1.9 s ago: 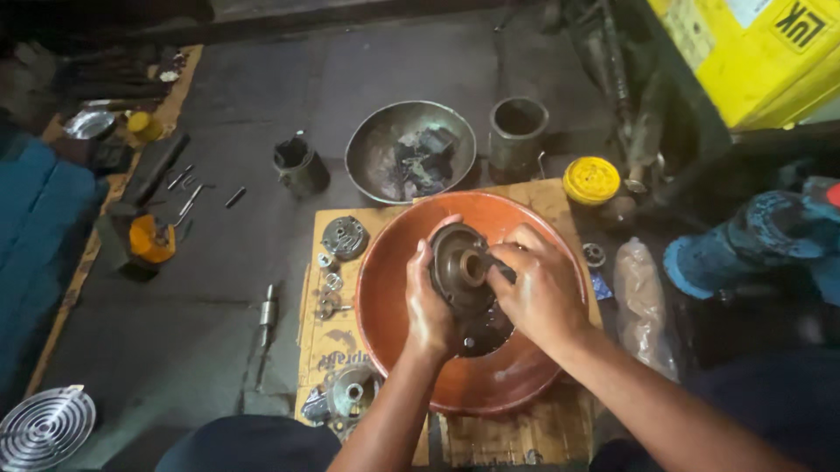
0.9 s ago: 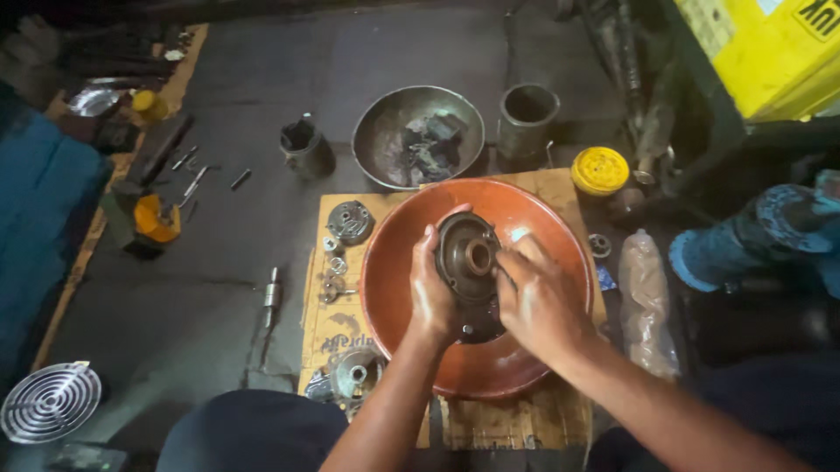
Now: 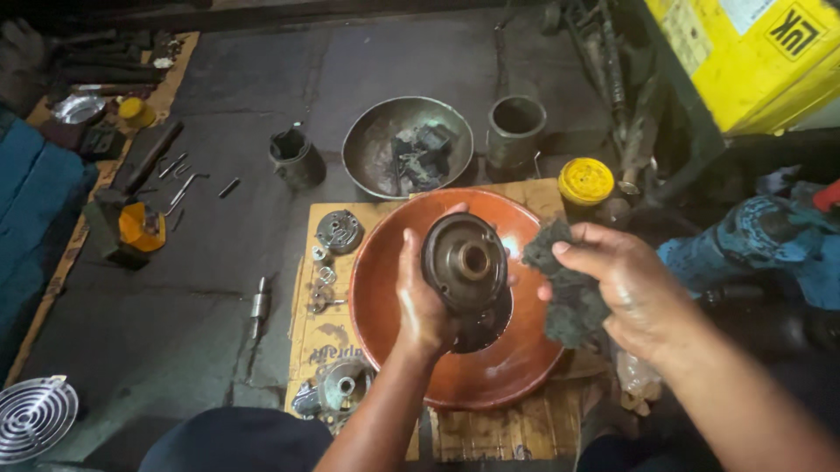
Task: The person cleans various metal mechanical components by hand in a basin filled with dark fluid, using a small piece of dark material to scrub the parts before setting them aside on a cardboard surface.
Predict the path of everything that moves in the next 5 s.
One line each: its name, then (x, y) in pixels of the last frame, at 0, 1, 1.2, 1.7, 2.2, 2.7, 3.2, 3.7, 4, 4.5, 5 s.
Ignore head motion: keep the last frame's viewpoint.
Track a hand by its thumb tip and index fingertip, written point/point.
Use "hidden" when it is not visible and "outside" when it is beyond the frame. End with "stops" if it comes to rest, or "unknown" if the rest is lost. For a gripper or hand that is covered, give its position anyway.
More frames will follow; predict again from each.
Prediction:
round metal plate with hub: (465, 261) (483, 283) (477, 282) (483, 277) (477, 284) (486, 274) (522, 253) (515, 256) (462, 248) (463, 255) (470, 283)
dark scouring pad: (564, 286) (528, 274) (521, 300) (508, 354) (505, 345) (503, 334) (499, 322) (509, 290) (516, 269) (528, 231) (473, 247)
left hand: (405, 231)/(461, 209) (431, 240)/(505, 252) (426, 235)/(497, 241) (462, 285)/(487, 240) (438, 265)/(491, 241) (442, 250)/(500, 245) (423, 247)/(460, 216) (506, 290)/(491, 258) (445, 269)/(456, 257) (450, 277)/(456, 250) (465, 292)/(481, 270)
right hand: (557, 251)/(540, 249) (501, 269)/(508, 248) (504, 294)/(487, 261) (484, 294)/(487, 304) (489, 297)/(490, 284) (502, 286)/(509, 288) (506, 255)/(497, 250) (509, 266)/(511, 250) (492, 274)/(483, 251) (527, 242)/(516, 213) (488, 269)/(467, 237)

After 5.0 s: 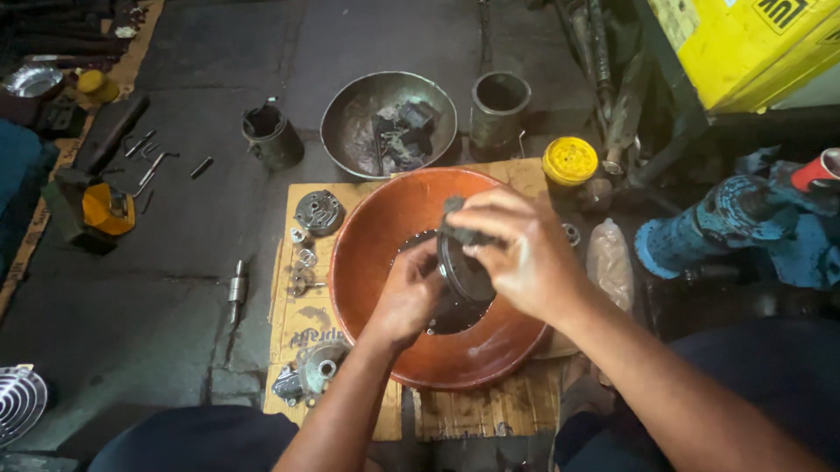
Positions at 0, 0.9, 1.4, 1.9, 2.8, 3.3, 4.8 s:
round metal plate with hub: (459, 262) (451, 258) hidden hidden (452, 256) (477, 262) (393, 236)
dark scouring pad: (462, 226) (486, 247) hidden hidden (499, 276) (506, 256) (616, 203)
left hand: (454, 272)/(471, 249) (448, 268)/(460, 237) (414, 282)/(414, 251) (439, 242)/(441, 224) (444, 264)/(458, 248) (465, 276)/(474, 258) (393, 250)/(380, 226)
right hand: (477, 248)/(456, 215) (478, 269)/(485, 226) unknown

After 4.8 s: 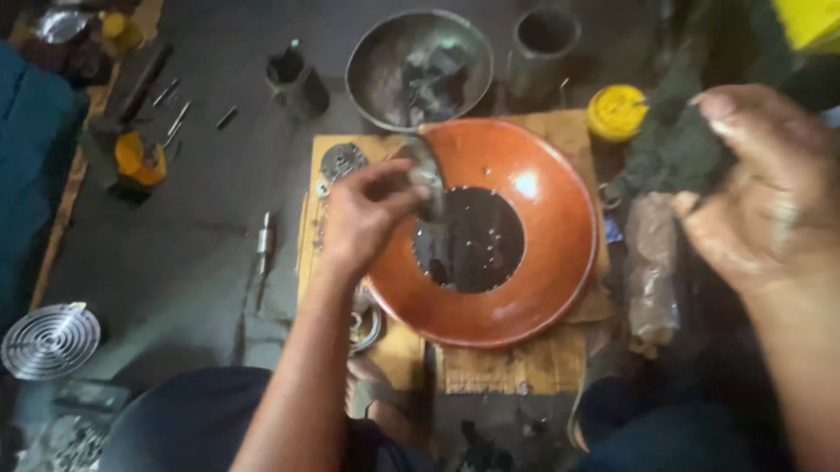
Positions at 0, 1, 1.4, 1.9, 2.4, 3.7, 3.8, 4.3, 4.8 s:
round metal plate with hub: (423, 180) (324, 270) (323, 281) stops
dark scouring pad: (673, 147) (599, 216) (599, 251) (536, 207) (469, 199) (521, 189) (552, 171) (552, 181) (508, 253)
forked metal lever: (327, 243) (327, 243) (316, 249) (361, 197) hidden (490, 239) (486, 232) (488, 218) (474, 236)
left hand: (419, 198)/(406, 172) (329, 279)/(312, 286) (316, 270)/(314, 266) (357, 221)/(361, 225) (469, 255)/(471, 267) (486, 271)/(482, 290) (485, 270)/(484, 288) (483, 253)/(484, 258) (465, 275)/(477, 253)
right hand: (723, 122)/(710, 132) (616, 205)/(613, 210) (615, 227)/(614, 229) (545, 193)/(538, 179) (453, 223)/(486, 224) (513, 164)/(519, 176) (545, 139)/(542, 163) (551, 145)/(539, 169) (511, 265)/(499, 241)

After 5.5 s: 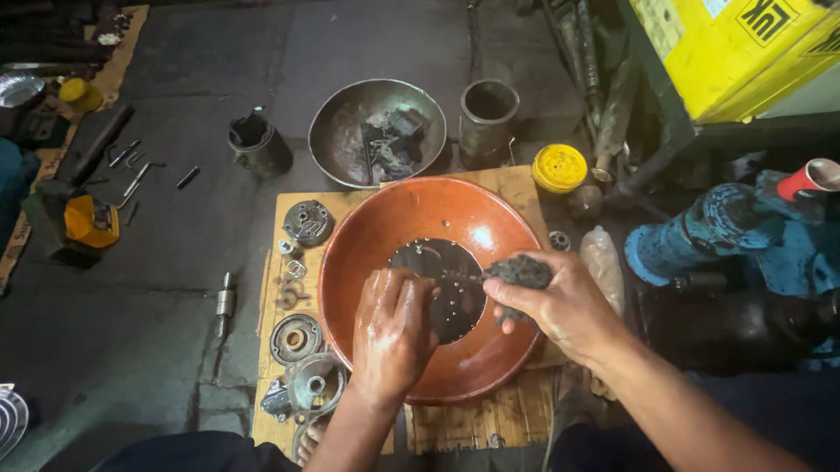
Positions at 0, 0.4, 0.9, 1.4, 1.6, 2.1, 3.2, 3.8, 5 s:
dark scouring pad: (517, 279) (511, 297) (510, 304) (497, 274) (501, 278) (542, 247) (527, 274) (531, 260) (512, 314)
forked metal lever: (453, 274) (443, 260) (419, 286) (469, 303) (470, 294) (480, 287) (470, 281) (484, 289) (459, 314)
left hand: (426, 295)/(428, 285) (445, 291)/(448, 277) (420, 292)/(437, 281) (468, 304)/(485, 296) (472, 310)/(488, 307) (465, 309)/(472, 298) (465, 308)/(476, 294) (473, 316)/(484, 331) (440, 327)/(456, 327)
right hand: (489, 288)/(490, 286) (498, 295)/(487, 277) (478, 315)/(480, 304) (479, 284)/(477, 266) (475, 296)/(480, 267) (521, 249)/(511, 240) (509, 253)/(509, 249) (501, 264)/(492, 258) (489, 324)/(486, 302)

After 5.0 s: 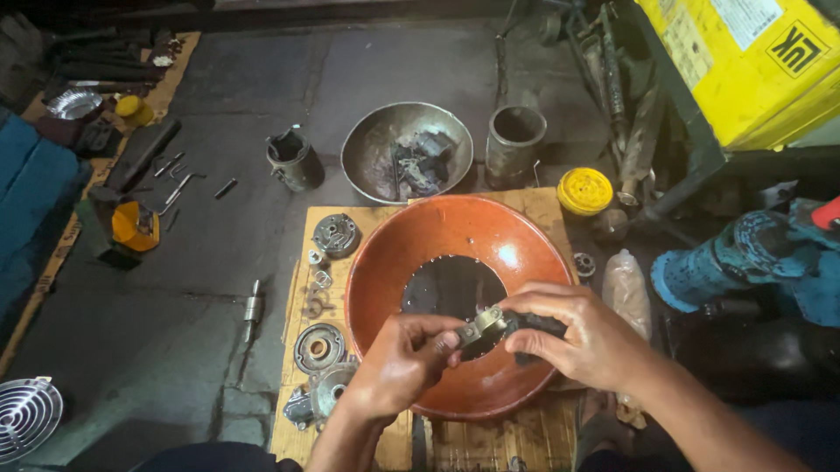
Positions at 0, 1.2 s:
forked metal lever: (478, 328) (473, 298)
left hand: (458, 340)/(473, 341) (439, 347)/(452, 300)

